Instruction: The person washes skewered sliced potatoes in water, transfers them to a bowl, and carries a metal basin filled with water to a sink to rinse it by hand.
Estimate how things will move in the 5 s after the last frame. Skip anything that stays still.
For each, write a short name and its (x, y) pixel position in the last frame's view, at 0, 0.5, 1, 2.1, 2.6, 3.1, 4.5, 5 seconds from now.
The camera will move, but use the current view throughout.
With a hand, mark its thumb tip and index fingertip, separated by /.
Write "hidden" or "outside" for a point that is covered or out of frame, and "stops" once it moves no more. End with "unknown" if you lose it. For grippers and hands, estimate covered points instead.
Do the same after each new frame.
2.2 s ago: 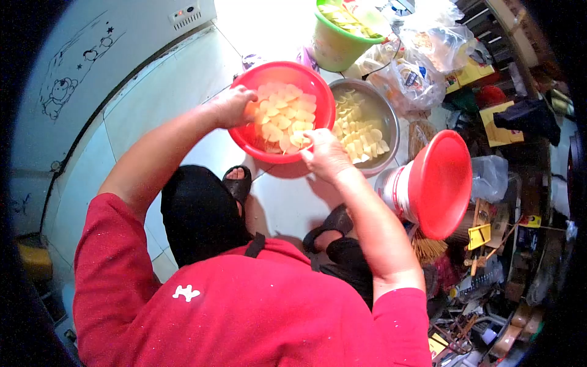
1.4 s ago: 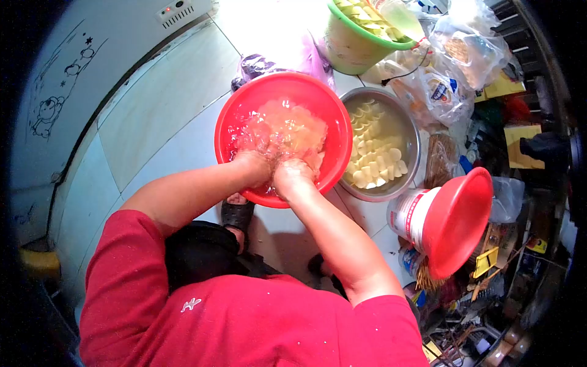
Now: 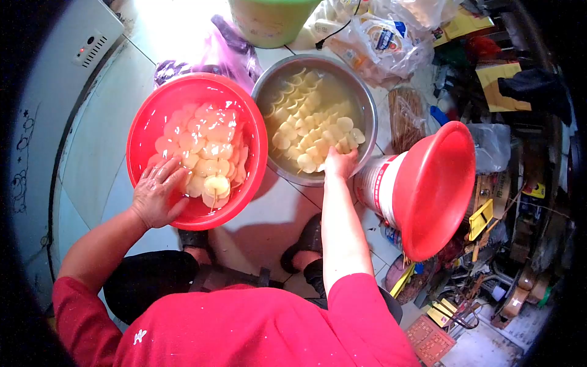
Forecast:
skewer of potato slices: hidden (326, 141) (332, 138) (283, 127) (286, 124) (284, 129) (321, 136) (318, 134)
left hand: (182, 203)/(182, 169) (181, 200)/(181, 170) (178, 199)/(178, 171) (263, 69)/(268, 68) (271, 59)/(279, 69) (278, 63)/(281, 69) (170, 165)/(172, 142) (165, 169)/(166, 162)
right hand: (334, 145)/(348, 147) (297, 162)/(311, 162) (309, 168)/(325, 157) (284, 198)/(294, 187) (288, 190)/(292, 179) (285, 193)/(288, 185) (309, 160)/(309, 161) (335, 148)/(341, 150)

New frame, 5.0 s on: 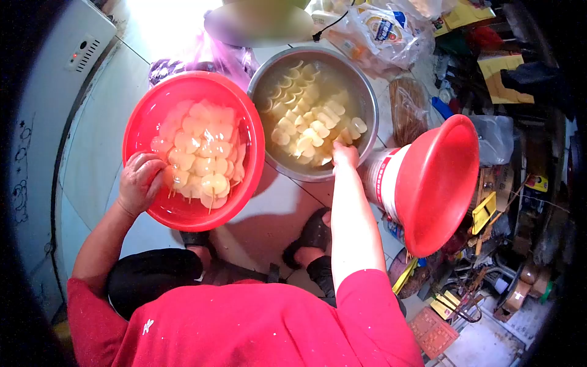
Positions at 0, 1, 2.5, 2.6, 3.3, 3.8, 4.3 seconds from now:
bunch of potato skewers: (337, 136) (326, 130) (320, 127) (318, 127) (311, 120) (318, 136) (337, 144)
right hand: (336, 142)/(342, 143) (321, 140)/(331, 134) (307, 129)/(334, 138) (304, 131)/(333, 136) (302, 120)/(317, 118) (311, 131)/(319, 126) (322, 144)/(343, 129)

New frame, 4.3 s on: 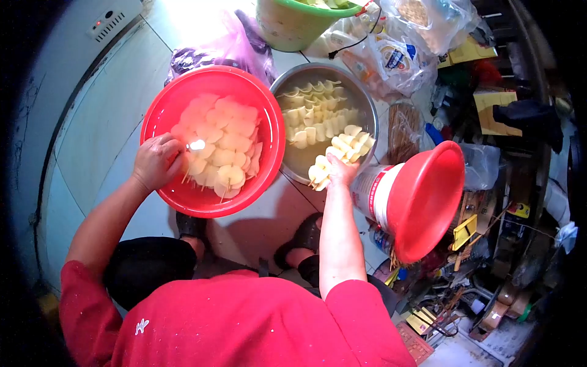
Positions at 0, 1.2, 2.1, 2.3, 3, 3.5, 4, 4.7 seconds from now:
bunch of potato skewers: (341, 155) (217, 131) (224, 145) stops
bunch of potato skewers: hidden (300, 147) (300, 147) (300, 147) (320, 146) (338, 125) (332, 126) (334, 117)
left hand: (180, 157)/(178, 151) (168, 155)/(156, 114) (186, 156)/(189, 132) stops
right hand: (329, 153)/(349, 142) (192, 144)/(203, 112) (203, 153)/(217, 130) (296, 132)/(309, 120) (320, 151)/(322, 151) (342, 129)/(343, 128) (333, 126)/(334, 128) (338, 115)/(336, 114)

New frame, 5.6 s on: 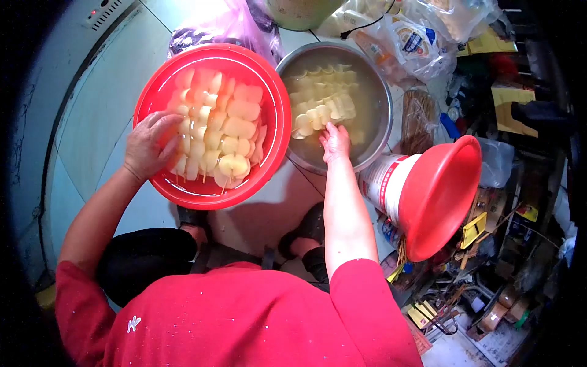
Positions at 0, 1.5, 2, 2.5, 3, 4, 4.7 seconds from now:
bunch of potato skewers: (324, 116) (324, 101) (325, 115) (328, 121) (356, 128) (339, 113) (198, 123)
left hand: (174, 137)/(177, 119) (173, 136)/(178, 117) (174, 135)/(179, 116) (172, 135)/(177, 117) (170, 139)/(172, 122) (171, 141)/(169, 114) (179, 157)/(176, 113)
right hand: (328, 123)/(332, 121) (327, 94)/(328, 109) (326, 109)/(324, 112) (324, 114)/(333, 118) (341, 122)/(363, 124) (329, 114)/(348, 93) (201, 120)/(205, 110)

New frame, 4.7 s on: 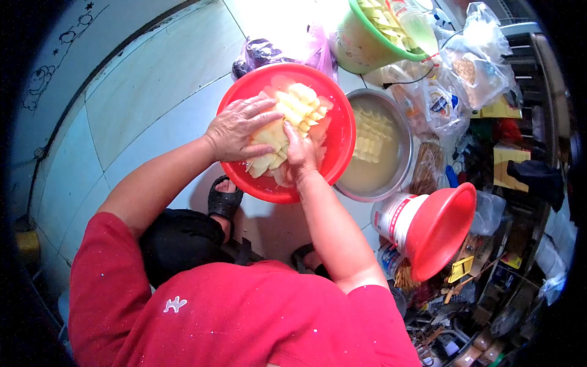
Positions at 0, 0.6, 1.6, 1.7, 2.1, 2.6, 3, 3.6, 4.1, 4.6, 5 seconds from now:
bunch of potato skewers: (286, 127) (294, 135) (294, 143) stops
bunch of potato skewers: (369, 140) (369, 140) (369, 140) (369, 140) (355, 145) (361, 139) (361, 139) (364, 144) (364, 155) (363, 156) (364, 139)
left hand: (270, 148)/(280, 112) (268, 150)/(283, 114) (278, 170)/(296, 141) (277, 169)/(295, 138) (268, 158)/(282, 127) (265, 157)/(275, 129) (263, 156)/(273, 130) (262, 154)/(273, 130) stops
right hand: (286, 125)/(286, 118) (287, 162)/(303, 145) (358, 150)/(363, 143) (370, 157)/(373, 153) (355, 145)/(347, 148) (369, 139)/(362, 133) (371, 135)/(365, 130) (375, 142)/(370, 138) (375, 152)/(370, 148) (374, 157)/(369, 148) (374, 136)/(369, 131)

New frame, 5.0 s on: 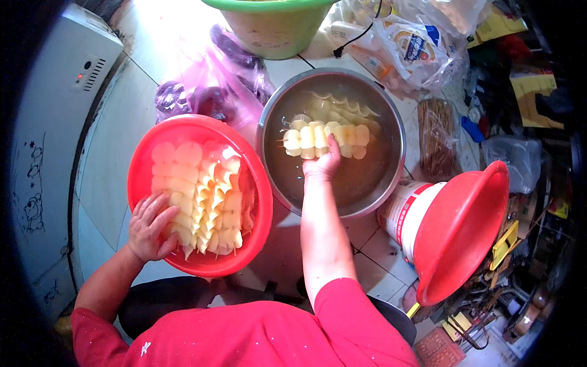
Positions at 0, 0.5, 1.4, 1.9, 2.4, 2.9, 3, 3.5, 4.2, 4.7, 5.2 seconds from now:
bunch of potato skewers: (326, 139) (355, 163) (345, 171) (291, 217) (136, 240) (143, 227) (139, 221) (133, 233) (153, 234) (150, 247) (170, 229)
left hand: (174, 236)/(174, 208) (171, 238)/(171, 210) (169, 240)/(167, 212) (168, 241)/(165, 214) (133, 234)/(125, 197) (144, 225)/(125, 190) (142, 223)/(119, 191) (142, 225)/(125, 193) (180, 233)/(170, 209) (168, 231)/(156, 205) (188, 225)/(167, 184)
right hand: (331, 135)/(328, 126) (332, 161)/(350, 146) (331, 173)/(343, 155) (305, 200)/(321, 161) (152, 210)/(154, 192) (166, 190)/(170, 185) (162, 190)/(168, 178) (158, 217)/(158, 197) (181, 234)/(191, 194) (186, 251)/(189, 210) (205, 236)/(217, 197)

